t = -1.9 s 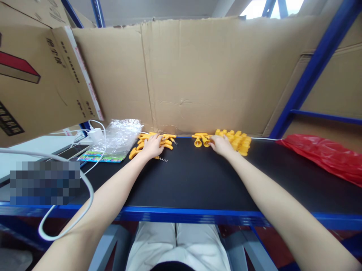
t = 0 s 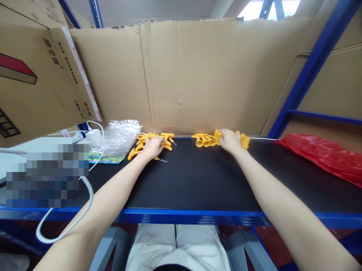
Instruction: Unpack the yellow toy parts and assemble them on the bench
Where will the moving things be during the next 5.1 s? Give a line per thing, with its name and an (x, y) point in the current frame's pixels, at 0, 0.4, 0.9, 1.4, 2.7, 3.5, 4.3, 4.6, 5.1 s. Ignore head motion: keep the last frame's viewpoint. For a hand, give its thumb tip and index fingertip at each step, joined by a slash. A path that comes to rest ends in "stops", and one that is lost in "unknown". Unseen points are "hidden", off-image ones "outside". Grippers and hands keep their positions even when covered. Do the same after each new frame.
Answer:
yellow T-handle corkscrew: (168, 135) (172, 137) (174, 138) (175, 142) (179, 148) (181, 151) (171, 145) (168, 144) (168, 143)
yellow bell-shaped plastic sleeve: hidden hidden hidden hidden (219, 146) (211, 147) (201, 150) (200, 148) (197, 144)
left hand: (163, 144)/(165, 144) (165, 147)/(171, 140) (164, 146)/(170, 142) (170, 147)/(173, 149) (177, 154)/(182, 153) (176, 154)/(183, 151) (170, 149)/(173, 144) (167, 147)/(168, 142) (166, 147)/(167, 141)
right hand: (223, 137)/(218, 132) (221, 138)/(219, 140) (211, 138)/(211, 139) (217, 144)/(218, 138) (221, 143)/(217, 140) unknown

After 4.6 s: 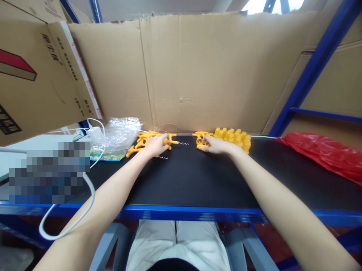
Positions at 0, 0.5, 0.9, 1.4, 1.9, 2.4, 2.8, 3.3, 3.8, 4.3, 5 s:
yellow bell-shaped plastic sleeve: (201, 146) (197, 142) (193, 142) (191, 139) stops
right hand: (203, 149)/(202, 144) (200, 148)/(196, 138) (196, 148)/(191, 137) (194, 144)/(194, 137) (191, 139)/(194, 136) (193, 134)/(192, 142) (193, 133)/(193, 142) (194, 145)/(193, 127) (193, 136)/(191, 140) (192, 141)/(191, 135) (193, 144)/(190, 135)

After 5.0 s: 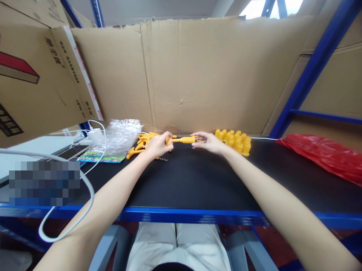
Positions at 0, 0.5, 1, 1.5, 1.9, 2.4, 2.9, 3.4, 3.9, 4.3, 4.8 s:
yellow T-handle corkscrew: (169, 141) (170, 139) (194, 127) (191, 130) (192, 136) stops
yellow bell-shaped plastic sleeve: (189, 140) (189, 139) (207, 131) (198, 135) (196, 138) (193, 143) stops
yellow bell-shaped plastic sleeve: hidden hidden hidden hidden hidden hidden hidden hidden hidden (228, 148) (217, 150)
left hand: (172, 144)/(172, 138) (173, 143)/(173, 135) (168, 141)/(169, 135) (167, 142)/(169, 137) (167, 142)/(169, 137) (167, 142)/(169, 139) (167, 143)/(169, 139) (167, 143)/(169, 140) (160, 145)/(165, 141) (161, 146)/(165, 142) (161, 139)/(162, 124)
right hand: (193, 146)/(191, 137) (194, 144)/(192, 136) (205, 136)/(207, 129) (195, 136)/(199, 135) (190, 141)/(197, 138) (196, 143)/(198, 142) (195, 141)/(197, 141) (197, 141)/(197, 142) (214, 134)/(217, 131) (227, 143)/(228, 141) (218, 145)/(218, 143)

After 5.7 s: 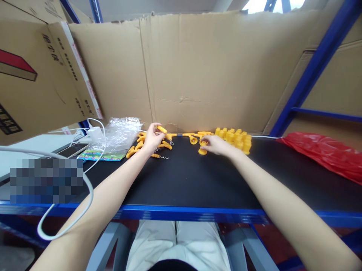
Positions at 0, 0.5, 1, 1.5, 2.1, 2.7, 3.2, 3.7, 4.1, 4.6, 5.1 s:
yellow T-handle corkscrew: (162, 130) (169, 140) stops
yellow bell-shaped plastic sleeve: (203, 149) (199, 148) (196, 148) (193, 143) (190, 141) stops
left hand: (166, 132)/(161, 126) (172, 141)/(170, 136) (171, 140)/(171, 138) (177, 143)/(178, 139) (172, 142)/(171, 137) stops
right hand: (202, 147)/(200, 143) (197, 152)/(199, 148) (196, 152)/(194, 146) (193, 147)/(190, 142) (194, 145)/(192, 138) (192, 143)/(194, 137) (194, 136)/(192, 141) (194, 140)/(194, 138) (194, 136)/(194, 140) (194, 140)/(193, 137) (194, 137)/(192, 139)

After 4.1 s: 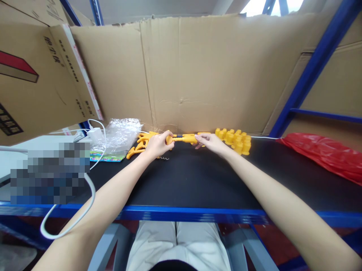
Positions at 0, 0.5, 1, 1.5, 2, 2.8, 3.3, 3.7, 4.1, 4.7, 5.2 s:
right hand: (194, 137)/(194, 140) (194, 141)/(193, 137) (194, 138)/(192, 140) (194, 145)/(194, 137) (194, 142)/(194, 140) (194, 134)/(195, 145) (195, 132)/(196, 145) (195, 132)/(196, 145) (195, 134)/(192, 141) (193, 142)/(192, 135) (192, 140)/(191, 139)

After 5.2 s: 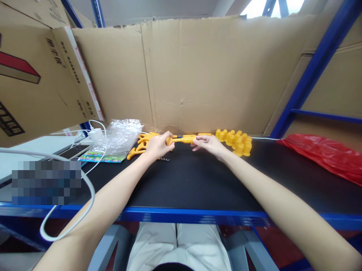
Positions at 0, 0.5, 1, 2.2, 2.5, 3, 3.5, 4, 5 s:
yellow T-handle corkscrew: (170, 141) (169, 140) (190, 126) (195, 135) (195, 135) (195, 135) (195, 135) (195, 135) hidden
yellow bell-shaped plastic sleeve: (189, 140) (188, 140) (205, 129) (197, 143) (196, 142) (196, 143) hidden hidden hidden
left hand: (173, 143)/(172, 137) (173, 143)/(171, 137) (170, 142)/(171, 133) (170, 142)/(171, 138) (170, 142)/(171, 138) (171, 142)/(171, 138) (171, 143)/(172, 139) (166, 143)/(169, 141) (165, 148)/(165, 147)
right hand: (193, 141)/(192, 140) (191, 146)/(190, 137) (204, 134)/(206, 126) (199, 142)/(196, 139) (198, 143)/(195, 138) (194, 146)/(190, 138) (196, 143)/(189, 140) (194, 144)/(189, 140) (196, 141)/(192, 134)

